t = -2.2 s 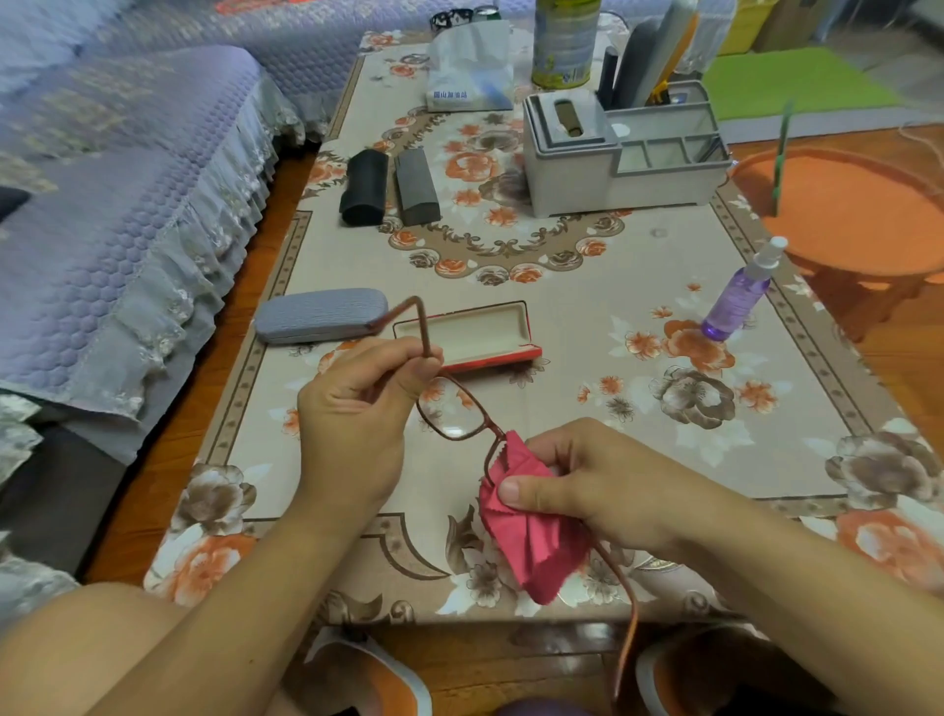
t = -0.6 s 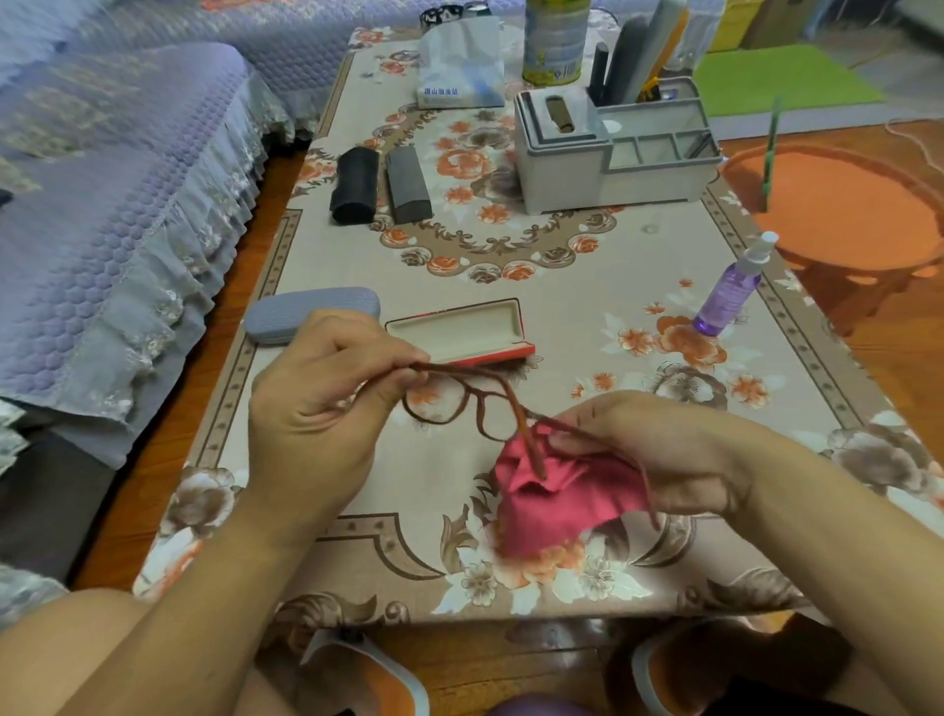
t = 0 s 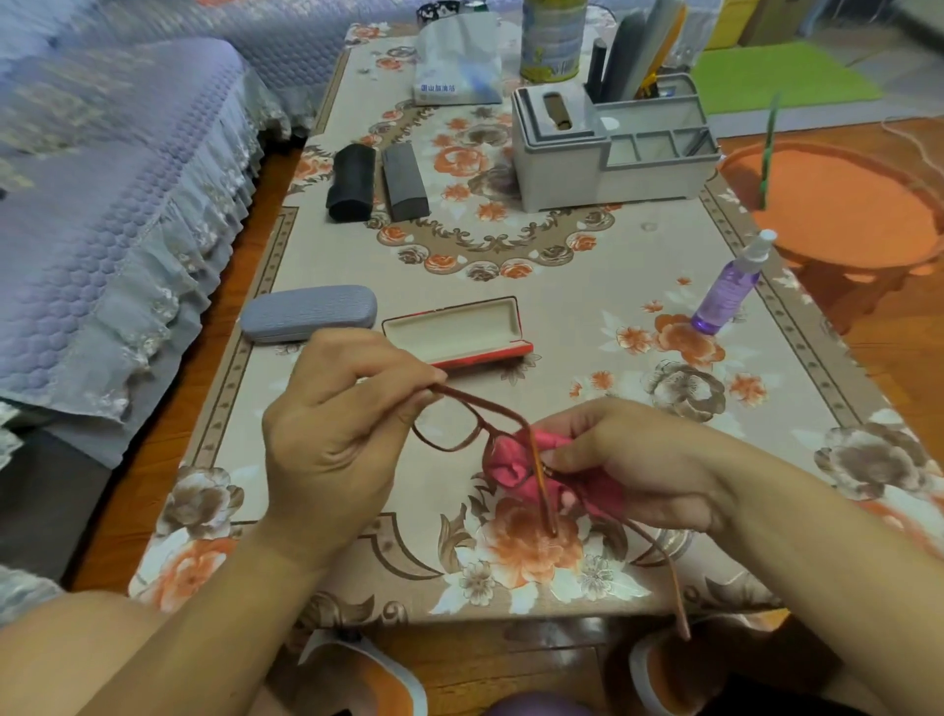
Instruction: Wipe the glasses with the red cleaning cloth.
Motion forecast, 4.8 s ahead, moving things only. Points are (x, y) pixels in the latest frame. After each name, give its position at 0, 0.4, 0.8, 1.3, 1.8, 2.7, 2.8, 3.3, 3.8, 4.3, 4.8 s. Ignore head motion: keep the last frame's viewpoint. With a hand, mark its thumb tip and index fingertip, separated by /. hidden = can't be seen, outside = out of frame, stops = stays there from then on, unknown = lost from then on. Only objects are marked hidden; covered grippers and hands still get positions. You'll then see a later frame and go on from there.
brown-framed glasses: (487, 430) (492, 422) (497, 434) (439, 376) (516, 450) (535, 485) (534, 512) (543, 502) (541, 490) (551, 506) (557, 506)
red cleaning cloth: (538, 469) (552, 462) (543, 477) (560, 414) (531, 414) (517, 449) (502, 482) (525, 468) (504, 456) (500, 477) (510, 465)
right hand: (547, 469)/(507, 476) (546, 416)/(510, 438) (533, 444)/(528, 471) (564, 402)/(584, 440) (538, 402)/(511, 422) (519, 432)/(495, 454) (508, 486)/(488, 493) (505, 447)/(497, 473) (522, 420)/(484, 440) (492, 485)/(484, 460) (515, 474)/(486, 453)

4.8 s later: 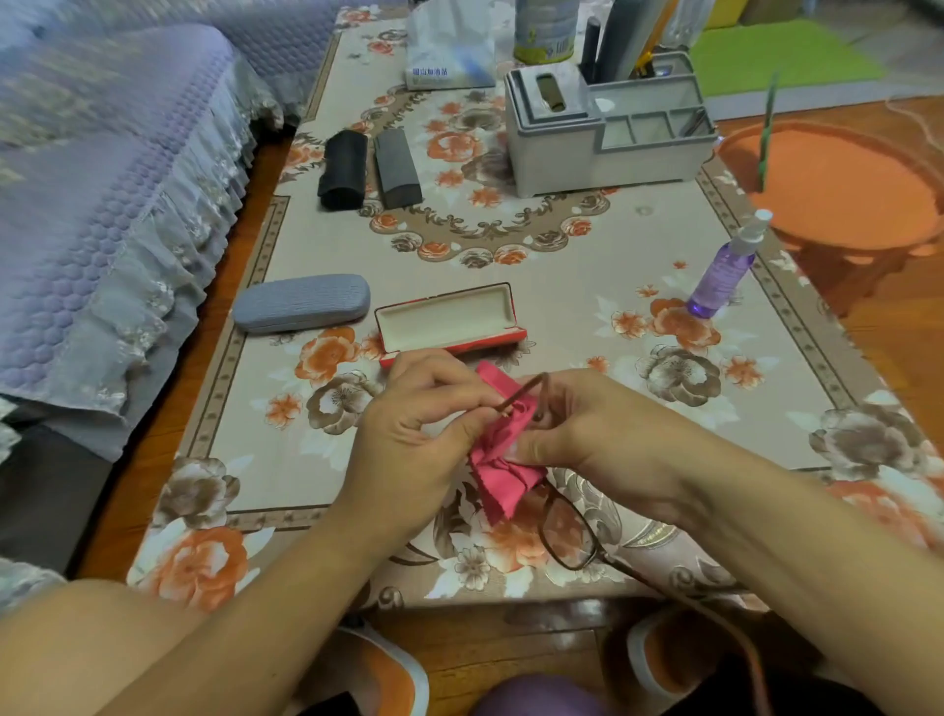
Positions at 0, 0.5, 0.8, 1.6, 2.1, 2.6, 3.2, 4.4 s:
brown-framed glasses: (549, 490) (536, 504) (560, 483) (551, 503) (550, 480) (534, 462) (533, 450) (495, 397)
red cleaning cloth: (501, 450) (499, 465) (511, 452) (491, 464) (504, 437) (504, 415) (484, 438) (618, 370)
left hand: (497, 402)/(508, 394) (491, 400)/(502, 388) (501, 411)/(518, 400) (486, 409)/(500, 402) (481, 392)/(495, 381) (476, 392)/(484, 392) (523, 334)/(533, 328) (464, 368)/(474, 352)
right hand: (507, 460)/(477, 439) (504, 489)/(477, 463) (504, 460)/(482, 446) (476, 454)/(481, 455) (506, 394)/(481, 435) (520, 396)/(515, 389) (476, 402)/(468, 396) (629, 368)/(600, 365)

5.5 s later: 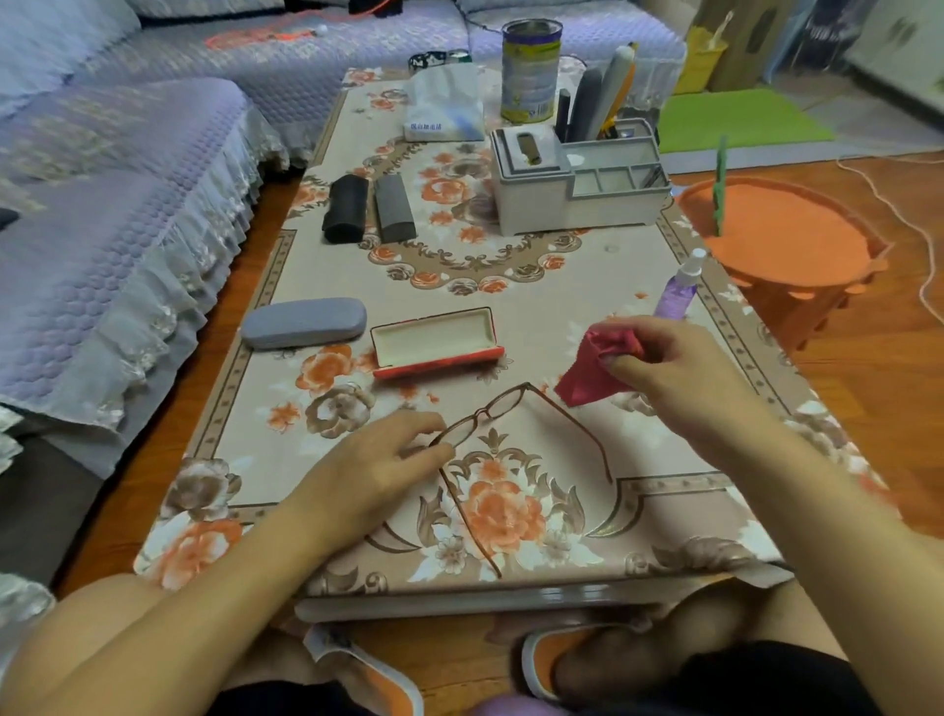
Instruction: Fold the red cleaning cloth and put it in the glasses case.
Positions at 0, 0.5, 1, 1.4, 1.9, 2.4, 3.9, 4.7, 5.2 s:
red cleaning cloth: (597, 365) (470, 395) (460, 422) (492, 428) (738, 395) (717, 413) (721, 446) (708, 420) (690, 412)
left hand: (428, 465)/(447, 437) (462, 415)/(460, 395) (506, 352)/(506, 365) (514, 336)/(514, 354) (598, 365)/(617, 350) (634, 359)/(638, 356) (655, 422)/(645, 422) (637, 422)/(623, 432) (626, 398)/(618, 390)
right hand: (607, 360)/(589, 336) (517, 396)/(524, 380) (506, 423)/(492, 341) (482, 413)/(476, 322) (742, 360)/(719, 362) (733, 366)/(730, 370) (722, 431)/(729, 426) (722, 436)/(709, 434) (704, 401)/(698, 400)

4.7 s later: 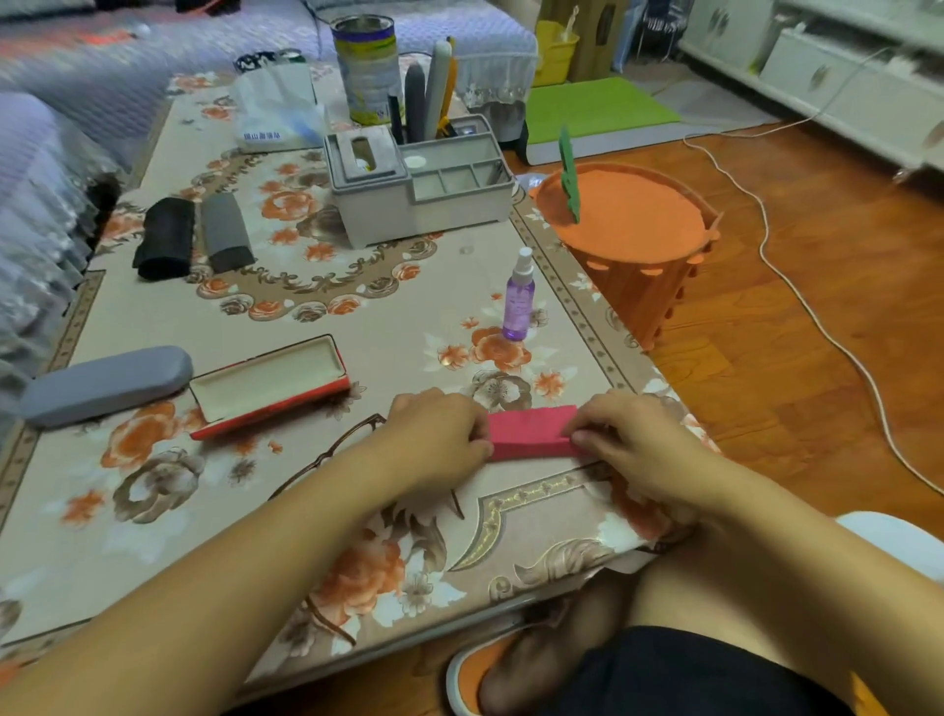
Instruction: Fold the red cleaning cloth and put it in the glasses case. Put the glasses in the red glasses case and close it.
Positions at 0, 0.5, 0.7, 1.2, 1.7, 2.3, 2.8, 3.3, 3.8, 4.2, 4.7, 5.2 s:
brown-framed glasses: (327, 455) (327, 455) (327, 455) (327, 455) (327, 455) (327, 455) (327, 455) (328, 461) (335, 478) (333, 476) (384, 411) (369, 413)
red cleaning cloth: (531, 433) (523, 422) (532, 419) (457, 399) (226, 379) (215, 424) (210, 402) (210, 402) (210, 402) (210, 402) (259, 400) (233, 406)
red glasses case: (270, 385) (270, 385) (270, 385) (270, 385) (270, 385) (270, 385) (270, 385) (270, 385) (270, 385) (270, 385) (279, 402) (275, 403)
left hand: (490, 434)/(478, 447) (482, 409)/(475, 400) (514, 410)/(504, 391) (449, 396)/(454, 394) (220, 398)/(239, 388) (208, 456)/(231, 445) (219, 480)/(215, 407) (264, 530)/(276, 514) (278, 514)/(279, 516) (216, 420)/(226, 413) (272, 449)/(273, 438) (267, 443)/(271, 425)
right hand: (574, 431)/(562, 431) (558, 397)/(553, 397) (558, 393)/(562, 384) (517, 376)/(514, 385) (335, 370)/(312, 366) (348, 395)/(324, 411) (391, 390)/(356, 388) (411, 444)/(371, 449) (351, 483)/(335, 449) (341, 486)/(338, 467) (383, 423)/(390, 405) (372, 426)/(376, 410)

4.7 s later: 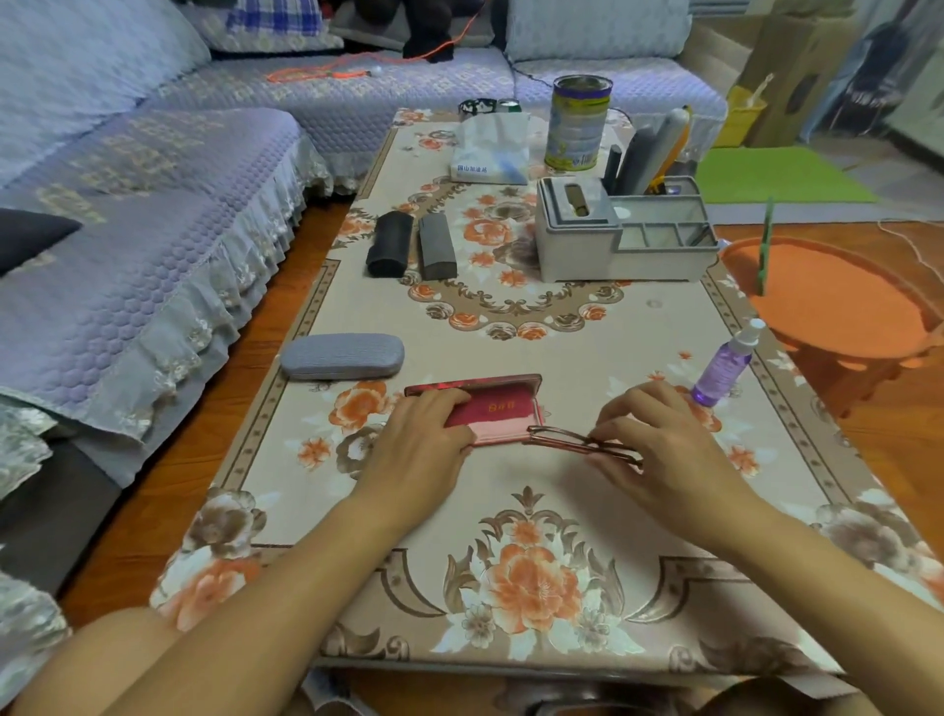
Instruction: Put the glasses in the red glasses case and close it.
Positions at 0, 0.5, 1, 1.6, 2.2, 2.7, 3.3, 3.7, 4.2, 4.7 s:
brown-framed glasses: (586, 444) (565, 441) (477, 414) (531, 401) (600, 402) (622, 420) stops
red cleaning cloth: (490, 406) (484, 408) (448, 404) (448, 404) (484, 402) (472, 416) (448, 404) (451, 412) (449, 407) (453, 403)
left hand: (464, 448)/(465, 439) (464, 443)/(469, 427) (422, 458)/(446, 430) (436, 416)/(433, 410) (409, 436)/(427, 422) (432, 425)/(436, 427) (409, 428)/(424, 425) (410, 439)/(428, 433) (406, 450)/(426, 438) (424, 446)/(420, 436)
right hand: (589, 456)/(595, 441) (571, 455)/(573, 441) (498, 404)/(506, 404) (536, 397)/(548, 390) (618, 417)/(626, 407) (505, 437)/(510, 421) (523, 409)/(510, 408) (524, 427)/(513, 416) (525, 424)/(516, 418) (525, 407)/(531, 413)

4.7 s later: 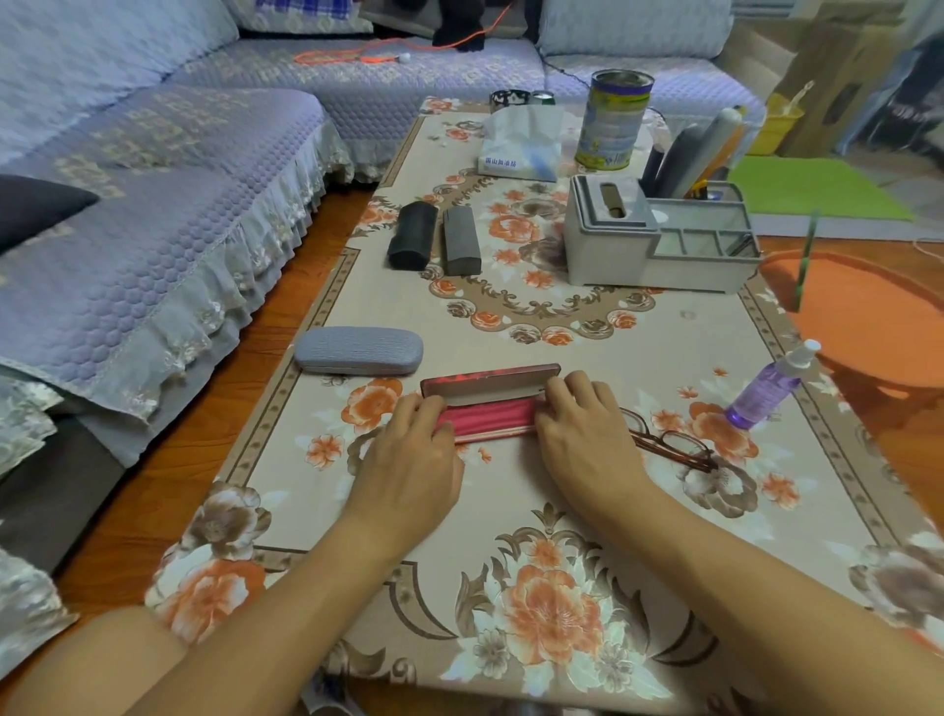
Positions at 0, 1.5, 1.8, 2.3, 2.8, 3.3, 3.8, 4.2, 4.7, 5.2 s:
brown-framed glasses: (655, 440) (559, 422) (500, 431) (492, 443) (495, 444) (508, 442) (508, 442) hidden hidden hidden
red cleaning cloth: (488, 418) (468, 453) (468, 453) (468, 453) (468, 453) (468, 453) (468, 453) hidden hidden hidden
red glasses case: (490, 403) (513, 425) (500, 425) (499, 425) (501, 429) (508, 426) (509, 438) (510, 445) (481, 441) (468, 462)
left hand: (441, 452)/(438, 441) (444, 481)/(478, 446) (454, 475)/(462, 468) (467, 469)/(453, 443) (468, 470)/(458, 440) (476, 464)/(445, 374) (474, 459)/(460, 409) (481, 462)/(473, 425) (440, 439)/(421, 392) (479, 471)/(481, 450)
right hand: (552, 418)/(556, 424) (582, 428)/(579, 421) (520, 443)/(523, 446) (511, 446)/(515, 456) (522, 459)/(517, 454) (556, 379)/(530, 379) (553, 498)/(541, 406) (560, 460)/(549, 410) (542, 461)/(523, 430) (520, 483)/(500, 455)

